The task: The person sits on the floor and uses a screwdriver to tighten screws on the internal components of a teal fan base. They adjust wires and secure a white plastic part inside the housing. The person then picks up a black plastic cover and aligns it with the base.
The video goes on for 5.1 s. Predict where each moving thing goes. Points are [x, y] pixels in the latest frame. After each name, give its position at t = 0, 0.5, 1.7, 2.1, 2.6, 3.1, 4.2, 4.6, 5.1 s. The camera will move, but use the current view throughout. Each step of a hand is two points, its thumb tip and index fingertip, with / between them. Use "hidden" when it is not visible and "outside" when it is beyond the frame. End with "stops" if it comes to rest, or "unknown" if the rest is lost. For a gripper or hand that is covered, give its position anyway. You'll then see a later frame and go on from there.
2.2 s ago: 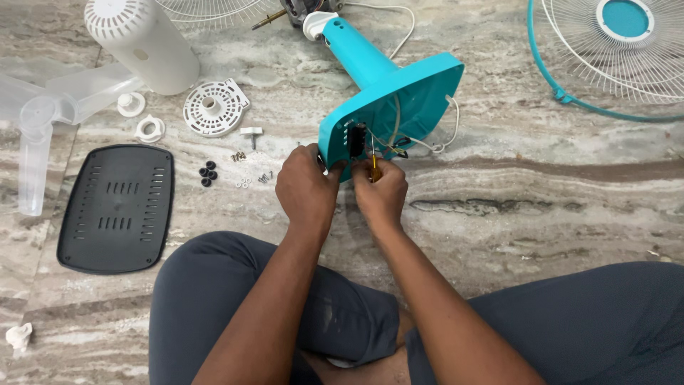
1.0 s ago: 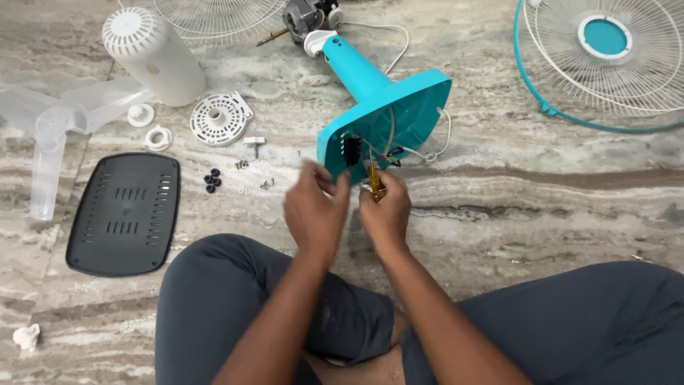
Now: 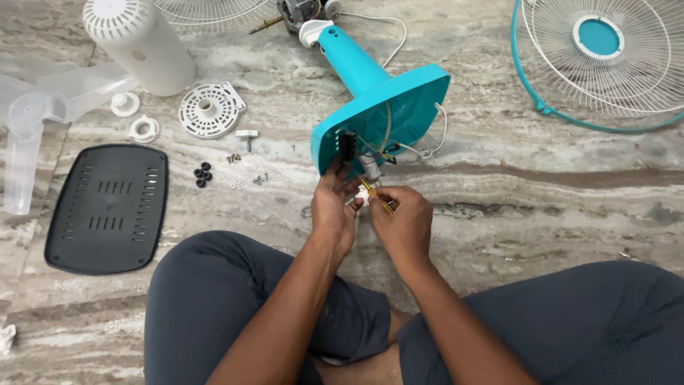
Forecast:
yellow-handled screwdriver: [373, 192] [372, 192] [371, 193] [368, 191] [362, 183] [360, 183] [360, 182] [353, 179] [354, 180]
left hand: [332, 171]/[342, 154] [334, 170]/[345, 152] [331, 169]/[345, 151] [330, 170]/[343, 154] [329, 169]/[341, 154] [333, 174]/[333, 162] [316, 161]/[315, 158] stops
right hand: [374, 198]/[377, 191] [372, 198]/[377, 191] [369, 198]/[373, 192] [369, 193]/[372, 191] [369, 187]/[375, 183] [362, 191]/[368, 186] [362, 189]/[367, 178] [357, 185]/[358, 190] [359, 190]/[362, 192]

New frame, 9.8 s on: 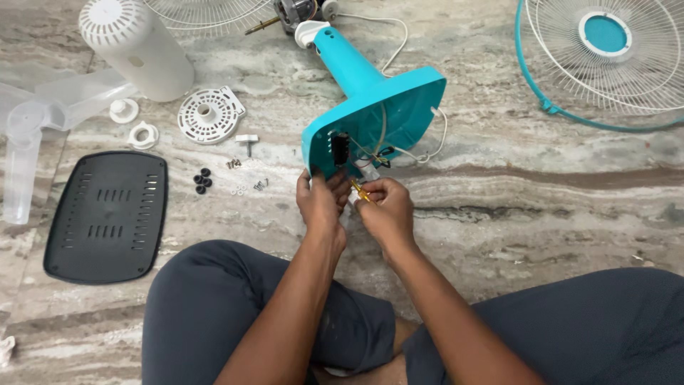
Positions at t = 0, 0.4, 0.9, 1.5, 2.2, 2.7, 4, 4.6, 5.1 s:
right hand: [355, 196]/[361, 187] [360, 195]/[363, 193] [364, 188]/[353, 201] [353, 192]/[361, 190] [353, 191]/[361, 196] [361, 192]/[366, 187] [354, 197]/[358, 197] stops

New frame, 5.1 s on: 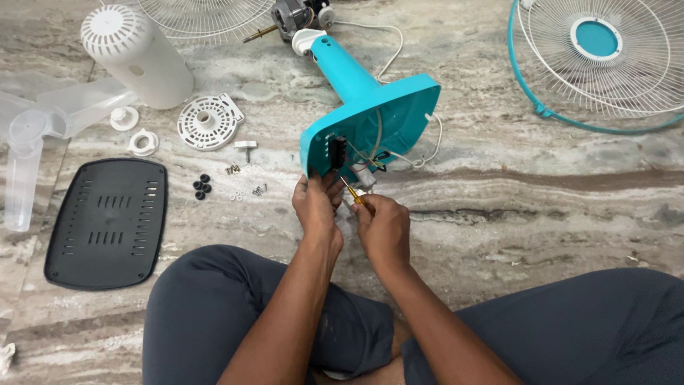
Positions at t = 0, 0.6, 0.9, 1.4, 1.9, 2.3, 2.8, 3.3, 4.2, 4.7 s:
teal fan base: [367, 120] [367, 122] [368, 122] [368, 124] [372, 132] [371, 123] stops
yellow-handled screwdriver: [354, 195] [353, 193] [353, 190] [353, 197] [360, 185] [370, 195] [365, 187] [372, 188] [411, 162] [381, 170]
left hand: [313, 164]/[324, 169] [313, 165]/[323, 168] [316, 167]/[322, 169] [316, 172]/[318, 171] [333, 192]/[329, 190] [286, 178]/[283, 169] [289, 157]/[291, 152] [289, 168]/[289, 163] [361, 178]/[361, 161] [351, 156]/[353, 153]
right hand: [356, 203]/[360, 201] [355, 203]/[358, 201] [355, 200]/[358, 202] [360, 197]/[353, 209] [361, 192]/[368, 208] [360, 207]/[376, 214] [356, 197]/[368, 201] [352, 196]/[373, 210] [397, 179]/[403, 171] [370, 193]/[383, 156]

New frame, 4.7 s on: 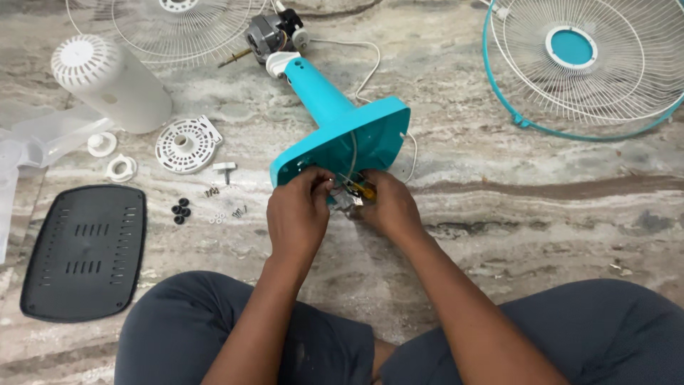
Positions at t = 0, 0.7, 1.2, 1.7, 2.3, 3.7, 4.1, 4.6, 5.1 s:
teal fan base: [339, 137] [339, 137] [339, 137] [339, 137] [339, 137] [339, 137] [339, 137] [313, 145] [311, 150]
yellow-handled screwdriver: [362, 190] [362, 203] [346, 203] [345, 193] [378, 173] [363, 178] [356, 179] [365, 159] [370, 160]
white cylindrical capacitor: [343, 199] hidden hidden hidden [354, 170] hidden [337, 182] [337, 162] [333, 167]
small metal screw: [330, 185] [319, 200] hidden hidden [311, 189] [339, 185] [326, 181] [332, 171] hidden
left hand: [327, 181]/[329, 178] [317, 198]/[319, 195] [319, 205]/[318, 203] [316, 199]/[316, 197] [310, 190]/[308, 187] [340, 189]/[338, 184] [325, 179]/[328, 179] [329, 174]/[325, 169] [322, 178]/[325, 168]
right hand: [352, 214]/[365, 176] [344, 208]/[356, 222] [328, 210]/[324, 214] [334, 207]/[335, 204] [344, 180]/[357, 157] [334, 186]/[341, 173] [328, 185]/[335, 177] [335, 172]/[344, 154] [339, 174]/[347, 158]

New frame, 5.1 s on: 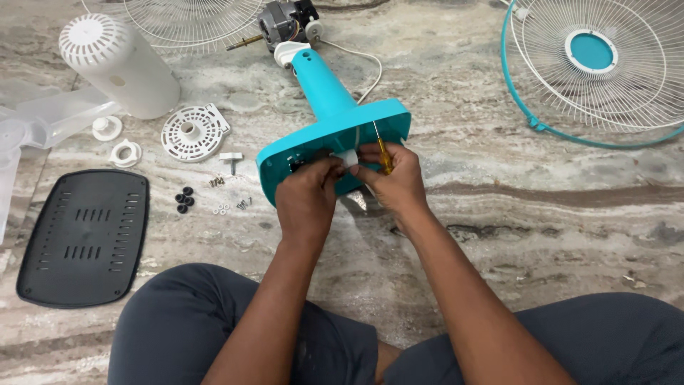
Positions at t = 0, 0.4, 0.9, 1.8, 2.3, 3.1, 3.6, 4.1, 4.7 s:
yellow-handled screwdriver: [384, 154] [413, 148] [378, 159] [369, 158] [377, 155] [377, 152] [379, 150] [383, 151] [386, 150]
white cylindrical capacitor: [346, 159] [345, 160] [345, 167] [355, 156] [360, 154] [357, 153] [354, 151] [358, 155] [363, 163]
left hand: [334, 170]/[338, 159] [333, 163]/[334, 153] [334, 164]/[338, 152] [334, 164]/[332, 158] [349, 170]/[347, 161] [347, 170]/[346, 161] [342, 169]/[352, 160] [340, 168]/[343, 158] [349, 170]/[350, 167]
right hand: [351, 167]/[360, 151] [399, 138]/[404, 143] [359, 168]/[356, 151] [354, 168]/[360, 152] [362, 165]/[359, 145] [364, 162]/[361, 148] [357, 162]/[361, 144] [354, 166]/[363, 143] [368, 153]/[366, 153]

